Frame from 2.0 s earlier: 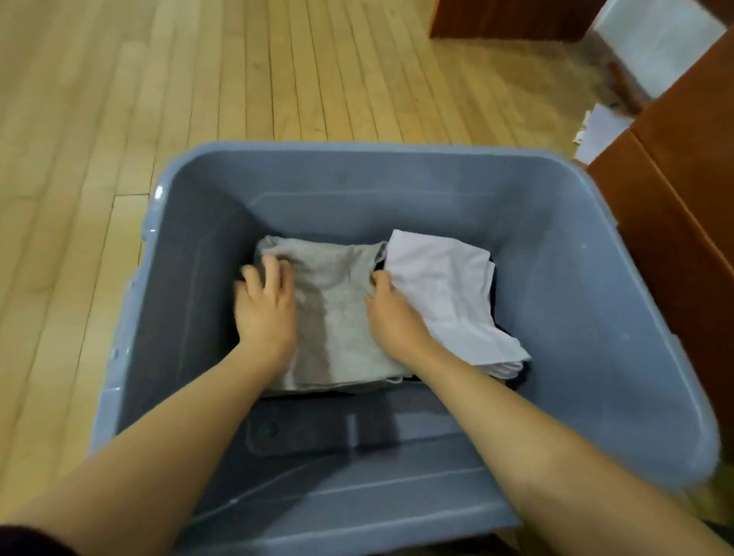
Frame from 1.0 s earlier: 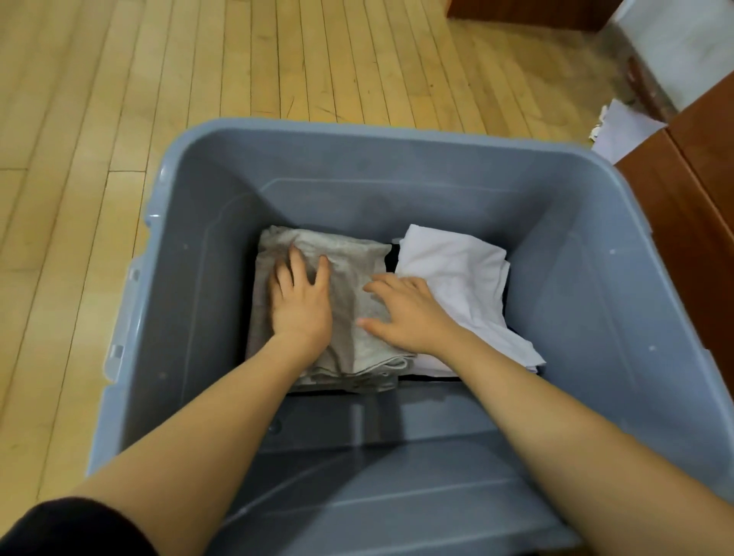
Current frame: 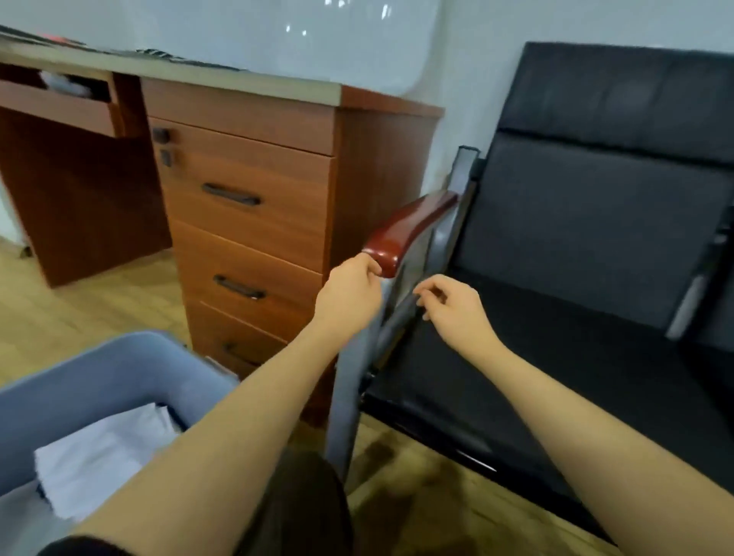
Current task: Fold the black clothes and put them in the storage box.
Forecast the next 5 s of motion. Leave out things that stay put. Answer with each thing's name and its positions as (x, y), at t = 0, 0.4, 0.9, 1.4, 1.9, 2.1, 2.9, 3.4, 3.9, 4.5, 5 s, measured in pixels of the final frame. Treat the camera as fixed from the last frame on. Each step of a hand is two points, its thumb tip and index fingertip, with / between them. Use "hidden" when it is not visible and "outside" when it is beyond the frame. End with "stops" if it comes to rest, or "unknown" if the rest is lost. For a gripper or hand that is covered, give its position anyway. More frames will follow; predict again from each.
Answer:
black garment: hidden outside outside outside outside outside (697, 395) (637, 367) (630, 347) (695, 355) (709, 357)
left hand: (366, 273)/(377, 272) (712, 347)/(721, 356) outside outside outside (728, 286)/(732, 283) (628, 382)/(599, 362) (551, 348)/(552, 325) (559, 344)/(563, 343) (577, 317)/(587, 317) (564, 287)/(565, 286)
right hand: (424, 295)/(409, 299) outside outside outside outside outside (632, 379)/(617, 366) (585, 359)/(578, 328) (568, 373)/(584, 369) (625, 326)/(622, 331) (606, 327)/(614, 311)

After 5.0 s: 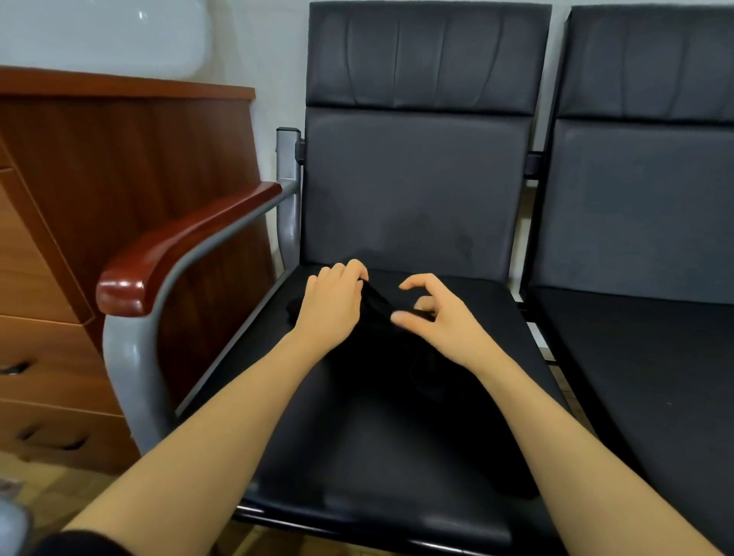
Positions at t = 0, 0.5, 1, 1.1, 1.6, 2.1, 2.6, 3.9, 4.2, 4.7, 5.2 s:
black garment: (404, 358) (406, 364) (389, 362) (385, 366) (372, 367) (387, 375) (387, 381) (362, 245) (354, 223) (375, 195) (408, 257)
left hand: (357, 275)/(362, 272) (375, 337)/(384, 304) (336, 298)/(344, 287) (328, 305)/(337, 293) (308, 310)/(334, 285) (376, 326)/(380, 310) (408, 300)/(399, 304) (311, 111)/(317, 101) (312, 33)/(316, 23) outside outside
right hand: (393, 311)/(399, 291) (405, 314)/(404, 300) (441, 326)/(424, 321) (446, 354)/(420, 332) (432, 325)/(405, 311) (436, 296)/(434, 296) (449, 318)/(417, 292) (531, 120)/(498, 99) (566, 57)/(538, 21) outside outside

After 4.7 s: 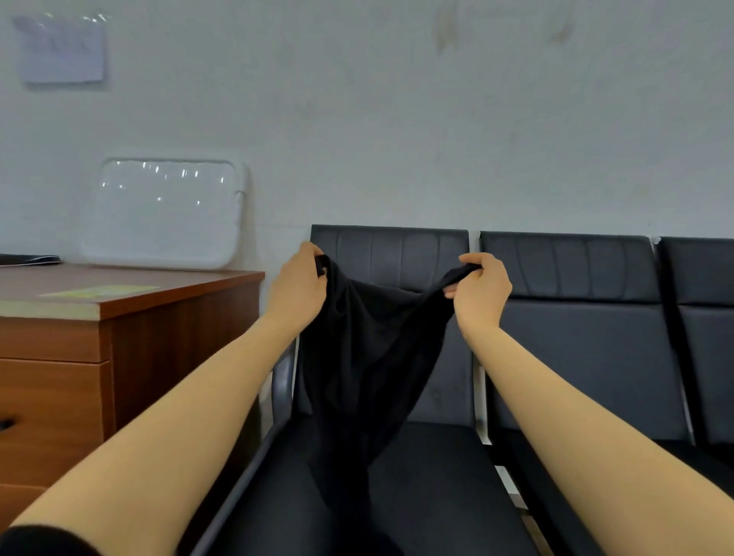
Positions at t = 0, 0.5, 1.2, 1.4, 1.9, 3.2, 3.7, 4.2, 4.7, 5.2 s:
black garment: (367, 378) (390, 421) (390, 449) (389, 452) (391, 539) (384, 527) (381, 519) (379, 517) (386, 484) (380, 456)
left hand: (319, 263)/(320, 257) (325, 257)/(325, 253) (331, 354)/(330, 353) (339, 360)/(328, 367) (356, 503)/(353, 494) (349, 466)/(356, 457) (301, 462)/(334, 447) (308, 474)/(323, 460) (317, 381)/(335, 360) (310, 299)/(320, 295)
right hand: (482, 280)/(459, 257) (431, 282)/(421, 274) (429, 331)/(425, 325) (437, 344)/(434, 338) (406, 451)/(406, 464) (421, 449)/(428, 457) (432, 437)/(438, 445) (431, 435)/(435, 442) (431, 390)/(438, 397) (488, 310)/(462, 288)

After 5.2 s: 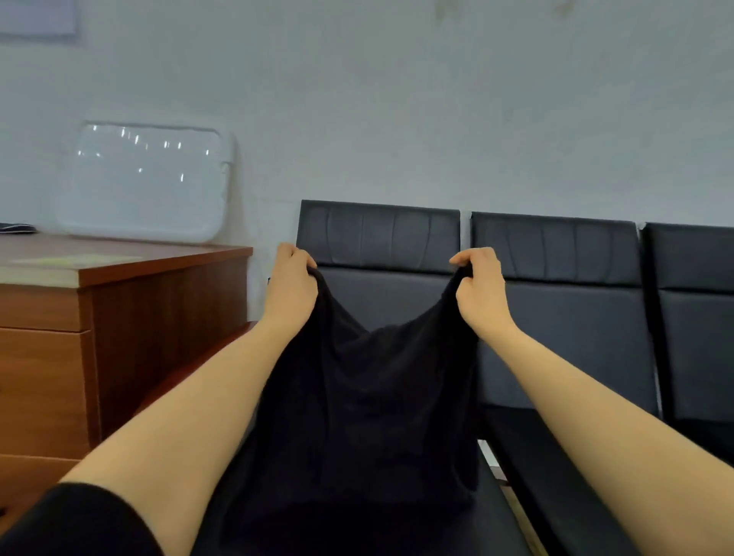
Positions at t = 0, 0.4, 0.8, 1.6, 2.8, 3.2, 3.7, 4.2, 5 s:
black garment: (367, 424) (368, 407) (364, 387) (366, 399) (366, 399) (360, 399) (376, 389) (380, 425) (371, 484)
left hand: (300, 270)/(310, 266) (264, 244)/(288, 234) (275, 263)/(280, 249) (264, 294)/(266, 271) (262, 296)/(265, 285) (267, 292)/(277, 272) (262, 269)/(275, 267) (290, 275)/(284, 289) (304, 379)/(308, 383)
right hand: (478, 285)/(453, 262) (487, 246)/(478, 241) (506, 257)/(484, 242) (507, 290)/(493, 280) (504, 298)/(486, 294) (472, 291)/(473, 292) (506, 238)/(503, 236) (487, 266)/(492, 282) (434, 373)/(439, 366)

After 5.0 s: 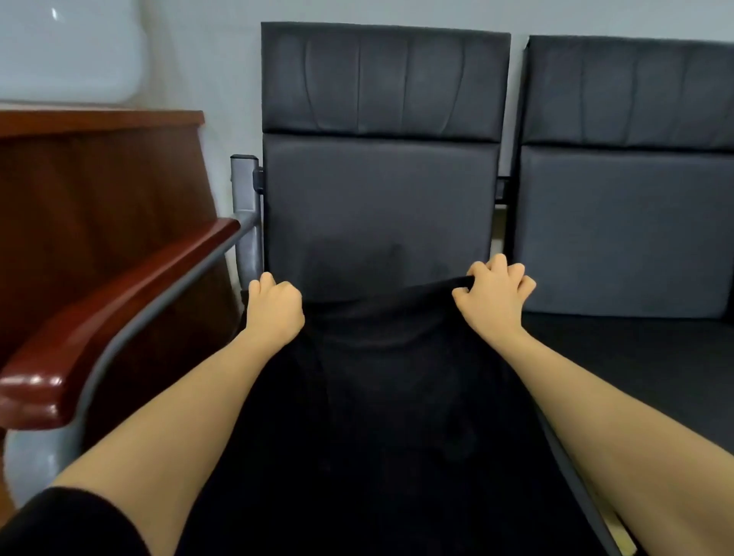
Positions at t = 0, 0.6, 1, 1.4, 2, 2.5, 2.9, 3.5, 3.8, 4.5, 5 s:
black garment: (384, 424) (385, 393) (388, 433) (381, 424) (357, 409) (343, 417) (385, 422) (440, 424) (429, 425) (438, 422) (479, 427)
left hand: (288, 299)/(295, 302) (270, 314)/(293, 295) (261, 380)/(278, 387) (309, 408)/(290, 390) (265, 397)/(239, 378) (256, 382)/(240, 363) (317, 360)/(318, 329) (378, 404)/(384, 377) (377, 404)/(384, 378) (400, 369)/(403, 364) (457, 376)/(453, 377)
right hand: (468, 286)/(474, 277) (487, 309)/(476, 307) (520, 373)/(506, 386) (447, 398)/(446, 384) (405, 379)/(415, 368) (376, 399)/(387, 366) (445, 379)/(442, 365) (534, 406)/(536, 381) (496, 404)/(486, 384) (465, 391)/(466, 369) (516, 384)/(503, 377)

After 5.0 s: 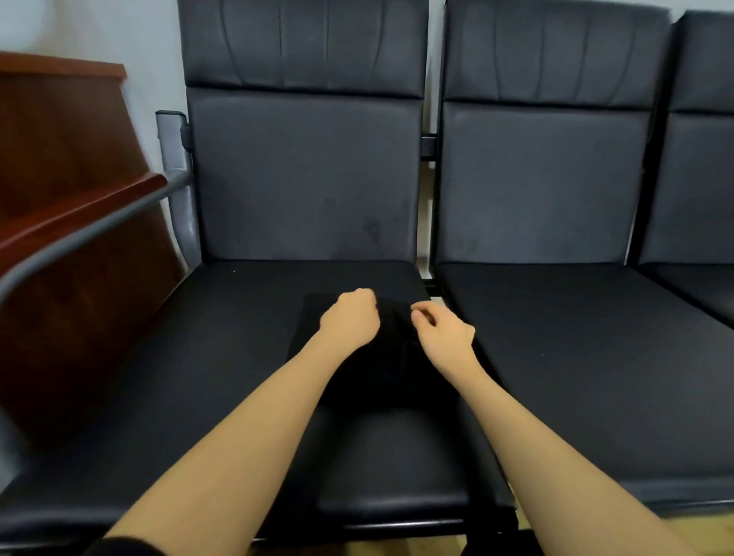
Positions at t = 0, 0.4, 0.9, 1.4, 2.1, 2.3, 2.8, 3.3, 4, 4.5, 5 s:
black garment: (384, 350) (337, 337) (308, 326) (305, 325) (294, 326) (291, 317) (283, 336) (285, 337) (290, 338) (289, 338) (296, 341)
left hand: (364, 306)/(365, 310) (310, 328)/(303, 313) (289, 316)/(280, 305) (254, 350)/(256, 322) (245, 348)/(251, 328) (234, 317)/(240, 302) (202, 359)/(221, 351) (297, 372)/(297, 332) (321, 319)/(308, 323) (329, 330)/(324, 312) (317, 378)/(327, 334)
right hand: (416, 309)/(408, 307) (357, 323)/(359, 317) (332, 347)/(328, 339) (372, 318)/(353, 312) (340, 355)/(333, 325) (356, 319)/(338, 296) (352, 347)/(340, 323) (363, 355)/(346, 318) (321, 335)/(340, 331) (369, 305)/(364, 308) (370, 371)/(342, 326)

